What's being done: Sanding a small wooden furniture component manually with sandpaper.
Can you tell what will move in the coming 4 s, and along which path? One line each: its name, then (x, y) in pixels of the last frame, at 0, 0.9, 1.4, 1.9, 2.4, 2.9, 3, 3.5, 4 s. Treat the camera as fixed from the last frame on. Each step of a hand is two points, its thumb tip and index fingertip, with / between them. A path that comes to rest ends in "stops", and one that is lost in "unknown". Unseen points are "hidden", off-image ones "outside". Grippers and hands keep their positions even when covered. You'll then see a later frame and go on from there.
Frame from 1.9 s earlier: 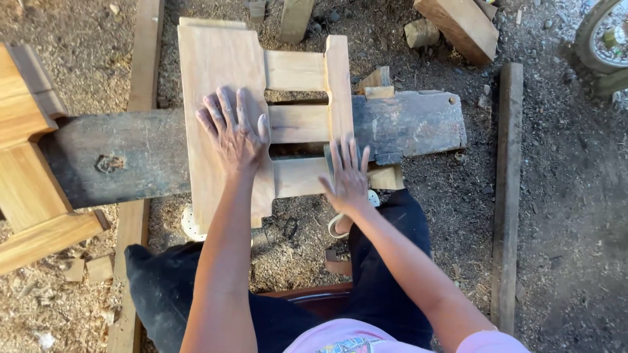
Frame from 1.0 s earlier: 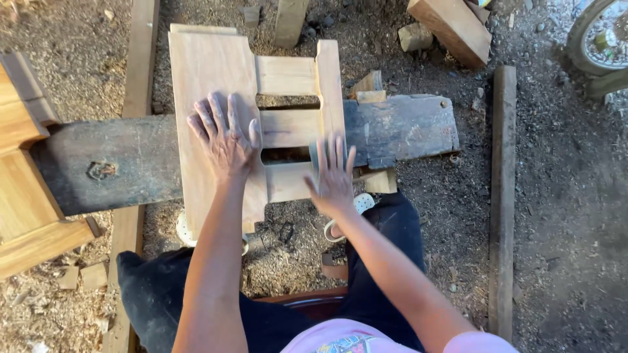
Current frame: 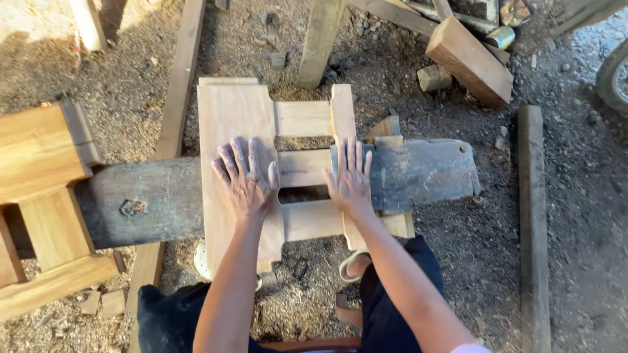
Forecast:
pale slatted wooden panel: (275, 172) (277, 175) (281, 175) (281, 176) (281, 180) (279, 178) (279, 178) (282, 179) (284, 181)
blue-grey sandpaper sheet: (342, 162) (345, 206) (347, 150) (342, 104) (349, 227) (340, 130) (338, 113) (343, 128) (353, 229)
right hand: (325, 169)/(345, 140) (325, 210)/(345, 180) (330, 158)/(347, 128) (327, 104)/(343, 80) (332, 233)/(351, 203) (322, 136)/(342, 107) (320, 115)/(341, 89) (326, 132)/(347, 106) (334, 235)/(355, 206)

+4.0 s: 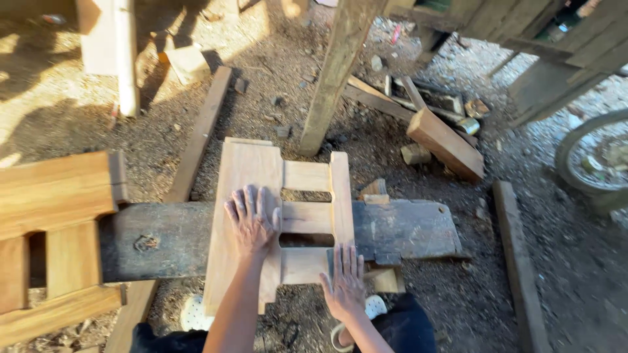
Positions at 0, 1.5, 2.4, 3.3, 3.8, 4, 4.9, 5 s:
blue-grey sandpaper sheet: (339, 265) (341, 265) (340, 183) (340, 185) (336, 156) (342, 189) (342, 177) (341, 166)
right hand: (321, 270)/(340, 243) (325, 270)/(343, 242) (326, 187)/(342, 165) (325, 189)/(341, 167) (322, 157)/(337, 140) (328, 195)/(342, 173) (326, 180)/(343, 160) (328, 166)/(344, 148)

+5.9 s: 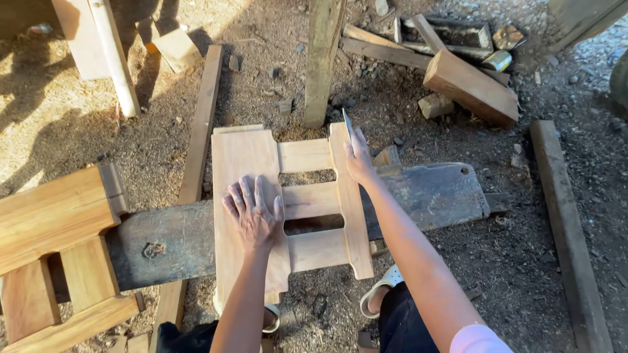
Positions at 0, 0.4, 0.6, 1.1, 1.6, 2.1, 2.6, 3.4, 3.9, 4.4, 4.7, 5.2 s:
blue-grey sandpaper sheet: (350, 132) (347, 163) (342, 234) (336, 158) (312, 160) (320, 157) (320, 142) (322, 196) (326, 212) (326, 204) (327, 199) (326, 194)
right hand: (347, 145)/(350, 134) (345, 184)/(347, 163) (349, 259)/(344, 234) (327, 179)/(331, 158) (299, 183)/(316, 153) (315, 181)/(327, 154) (319, 165)/(329, 142) (326, 223)/(332, 197) (330, 242)/(337, 209) (343, 223)/(336, 197) (344, 220)/(339, 193) (342, 215)/(340, 190)

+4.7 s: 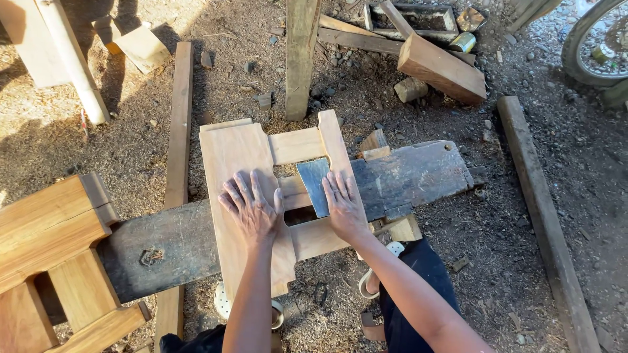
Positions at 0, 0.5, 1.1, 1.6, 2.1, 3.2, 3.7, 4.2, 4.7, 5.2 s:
pale slatted wooden panel: (280, 196) (280, 195) (278, 194) (288, 186) (290, 191) (287, 190) stops
blue-grey sandpaper sheet: (317, 185) (316, 180) (315, 182) (339, 226) (339, 221) (346, 235) (339, 221) (339, 214) (343, 251) (329, 206)
left hand: (280, 191)/(250, 171) (279, 192)/(250, 173) (279, 191)/(249, 172) (291, 222)/(266, 197) (297, 233)/(270, 206) (301, 231)/(269, 204) (299, 230)/(268, 204) stops
right hand: (335, 204)/(328, 178) (333, 199)/(329, 175) (331, 201)/(327, 178) (358, 251)/(351, 221) (352, 246)/(353, 217) (364, 248)/(355, 224) (359, 238)/(351, 215) (359, 235)/(351, 209) (363, 272)/(358, 242) (351, 222)/(340, 196)

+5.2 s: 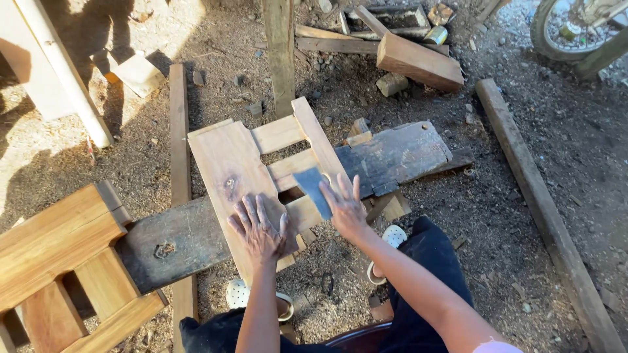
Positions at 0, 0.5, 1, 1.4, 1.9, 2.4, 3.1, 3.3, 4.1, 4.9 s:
pale slatted wooden panel: (270, 179) (272, 177) (273, 177) (276, 180) (277, 178) (277, 177) (275, 181) (277, 178) (270, 190) (243, 217)
blue-grey sandpaper sheet: (315, 191) (308, 174) (304, 165) (307, 170) (308, 168) (305, 163) (344, 171) (370, 191) (382, 213) (349, 212)
left hand: (285, 216)/(255, 195) (286, 215)/(256, 195) (286, 215)/(257, 196) (286, 215)/(257, 196) (287, 211)/(256, 194) (286, 209)/(255, 193) (284, 212)/(254, 194) (292, 215)/(261, 194) (249, 255)/(214, 250) (212, 292)/(188, 276)
right hand: (337, 204)/(323, 181) (331, 188)/(317, 166) (318, 184)/(311, 159) (320, 181)/(315, 163) (320, 177)/(315, 159) (318, 172)/(313, 154) (345, 184)/(346, 176) (368, 206)/(365, 204) (381, 220)/(375, 217) (352, 226)/(350, 220)

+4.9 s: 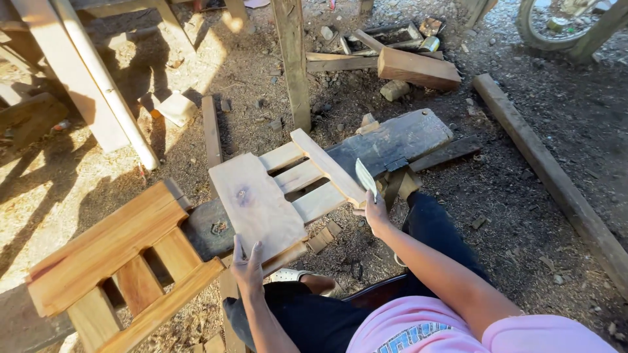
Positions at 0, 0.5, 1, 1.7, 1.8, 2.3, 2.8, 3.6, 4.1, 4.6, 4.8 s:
pale slatted wooden panel: (278, 186) (286, 175) (297, 160) (297, 152) (296, 150) (306, 140) (299, 145) (300, 146) (307, 141) stops
blue-grey sandpaper sheet: (366, 179) (357, 203) (350, 196) (348, 195) (350, 193) (352, 193) (362, 188) (345, 200) (349, 198) (347, 196) (352, 205)
left hand: (259, 242)/(238, 235) (293, 220)/(256, 201) (319, 175)/(275, 150) (303, 130)/(266, 102) (303, 130)/(266, 101) (304, 127)/(265, 101) (299, 130)/(271, 121) (302, 123)/(261, 104) (308, 122)/(268, 100) (311, 122)/(270, 101) (309, 122)/(282, 113)
right hand: (370, 189)/(368, 188) (362, 214)/(360, 206) (348, 209)/(347, 192) (343, 204)/(347, 187) (343, 199)/(347, 179) (345, 189)/(348, 185) (366, 174)/(344, 178) (334, 201)/(341, 196) (336, 199)/(353, 197) (336, 196)/(346, 191) (341, 203)/(354, 196)

